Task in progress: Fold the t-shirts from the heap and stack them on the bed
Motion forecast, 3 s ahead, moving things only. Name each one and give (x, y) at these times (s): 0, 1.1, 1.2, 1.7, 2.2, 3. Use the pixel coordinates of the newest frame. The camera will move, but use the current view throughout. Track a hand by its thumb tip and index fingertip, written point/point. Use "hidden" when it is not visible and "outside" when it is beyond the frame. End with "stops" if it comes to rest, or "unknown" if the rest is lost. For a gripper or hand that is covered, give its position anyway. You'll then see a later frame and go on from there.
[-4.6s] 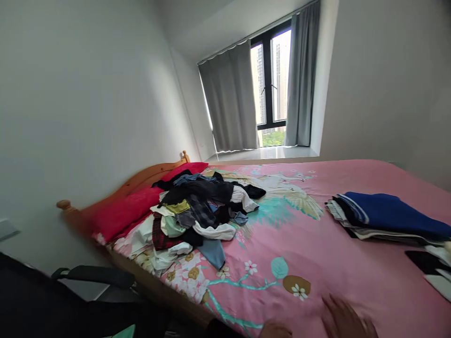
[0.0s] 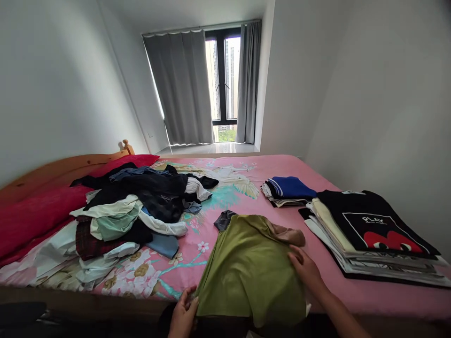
olive green t-shirt with grey and tan sleeves: (252, 268) (272, 286) (272, 278) (269, 240) (248, 251) (251, 260)
left hand: (202, 293)/(199, 286) (205, 325)/(200, 327) unknown

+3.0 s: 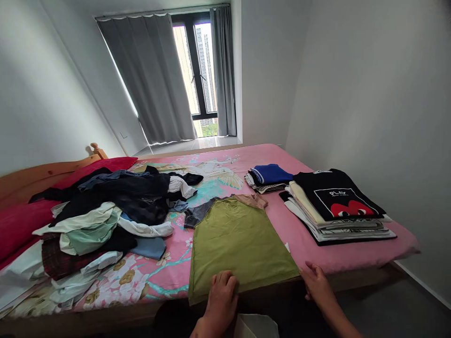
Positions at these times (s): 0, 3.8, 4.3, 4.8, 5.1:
olive green t-shirt with grey and tan sleeves: (236, 247) hidden (241, 263) (232, 269) (239, 248)

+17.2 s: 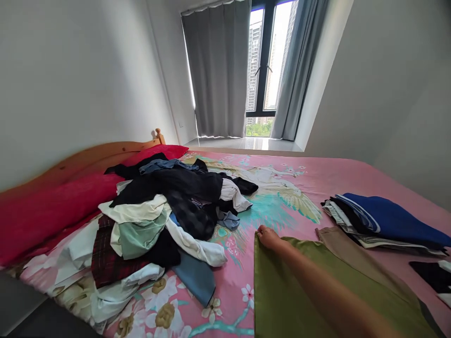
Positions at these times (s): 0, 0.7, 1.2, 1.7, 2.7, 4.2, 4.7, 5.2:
olive green t-shirt with grey and tan sleeves: (328, 291) (319, 304) (319, 304) (319, 304) (319, 304) (319, 297) (306, 289) (303, 286)
right hand: (260, 231)/(258, 230) (260, 245)/(256, 239) (337, 269)/(326, 254) (347, 304)/(338, 277) outside outside outside outside

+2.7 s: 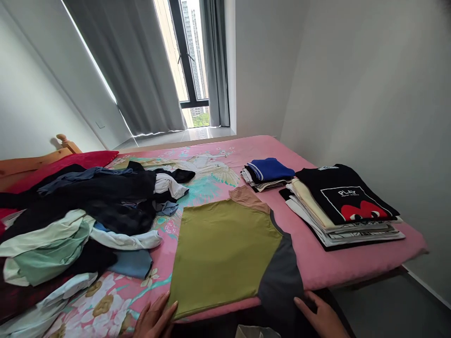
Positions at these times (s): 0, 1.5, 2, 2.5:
olive green t-shirt with grey and tan sleeves: (229, 253) (228, 237) (225, 236) (224, 235)
left hand: (170, 323)/(178, 303) (175, 264)/(178, 264) (184, 255)/(180, 265) (183, 258)/(177, 269)
right hand: (297, 296)/(299, 295) (276, 228)/(281, 239) (290, 250)/(285, 239) (290, 256)/(286, 247)

